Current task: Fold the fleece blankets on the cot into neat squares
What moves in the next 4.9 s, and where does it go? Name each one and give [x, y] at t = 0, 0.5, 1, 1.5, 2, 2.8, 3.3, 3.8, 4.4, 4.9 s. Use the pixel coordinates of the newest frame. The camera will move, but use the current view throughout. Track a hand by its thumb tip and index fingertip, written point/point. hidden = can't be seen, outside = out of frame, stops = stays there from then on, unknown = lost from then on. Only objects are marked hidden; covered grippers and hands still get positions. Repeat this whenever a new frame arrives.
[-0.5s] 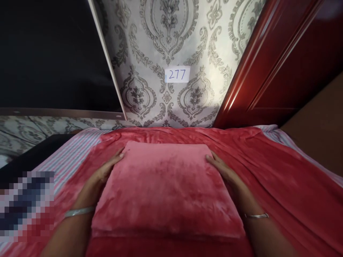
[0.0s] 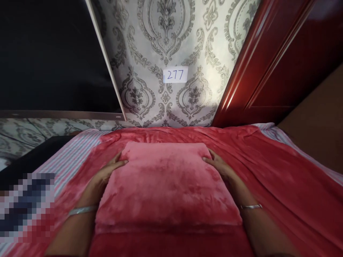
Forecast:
folded pink fleece blanket: [168, 181] [168, 182] [169, 171] [166, 183] stops
left hand: [129, 160]/[126, 148] [126, 170]/[122, 156] [115, 169]/[111, 145] [119, 193]/[116, 175] [112, 190]/[108, 172] [159, 163]/[154, 151] [159, 163]/[154, 150] [143, 161]/[138, 151] [151, 169]/[146, 158] [168, 198]/[165, 176]
right hand: [202, 158]/[199, 148] [209, 170]/[206, 155] [215, 164]/[217, 139] [215, 193]/[210, 172] [218, 186]/[220, 167] [172, 159]/[174, 148] [172, 159]/[174, 148] [193, 162]/[194, 152] [190, 167]/[190, 156] [175, 196]/[171, 177]

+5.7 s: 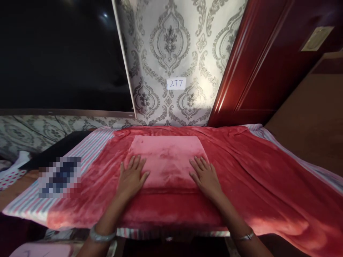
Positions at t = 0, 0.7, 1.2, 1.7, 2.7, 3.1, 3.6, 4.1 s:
left hand: [147, 172]/[145, 160] [158, 157]/[158, 148] [162, 136]/[162, 136] [153, 134]/[154, 132] [152, 133]/[153, 133] [152, 134]/[153, 133] [150, 133]/[151, 132] [131, 134]/[136, 131]
right hand: [190, 173]/[189, 162] [187, 152]/[184, 144] [179, 139]/[179, 137] [177, 144]/[176, 142] [178, 142]/[177, 143] [177, 145]/[177, 146] [184, 137]/[183, 137] [206, 138]/[199, 134]

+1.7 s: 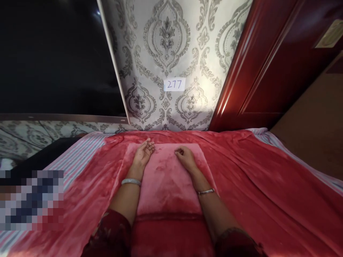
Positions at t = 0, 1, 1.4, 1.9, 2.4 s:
left hand: [149, 142]/[150, 140] [148, 141]/[149, 140] [148, 141]/[149, 140] [146, 141]/[147, 139] [123, 142]/[130, 138]
right hand: [176, 153]/[175, 152] [177, 152]/[177, 152] [176, 154]/[176, 155] [185, 145]/[183, 145] [209, 146]/[200, 140]

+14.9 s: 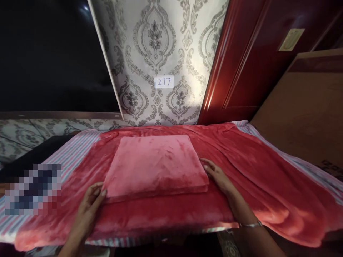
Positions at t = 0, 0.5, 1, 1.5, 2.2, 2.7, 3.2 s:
left hand: [107, 190]/[104, 185] [113, 193]/[112, 177] [110, 189]/[114, 179] [121, 143]/[121, 136] [123, 167]/[122, 154] [116, 182]/[113, 185] [111, 179]/[114, 180]
right hand: [203, 165]/[199, 160] [202, 184]/[201, 167] [206, 179]/[197, 170] [186, 130]/[189, 132] [191, 158]/[188, 152] [200, 175]/[198, 168] [198, 176]/[196, 167]

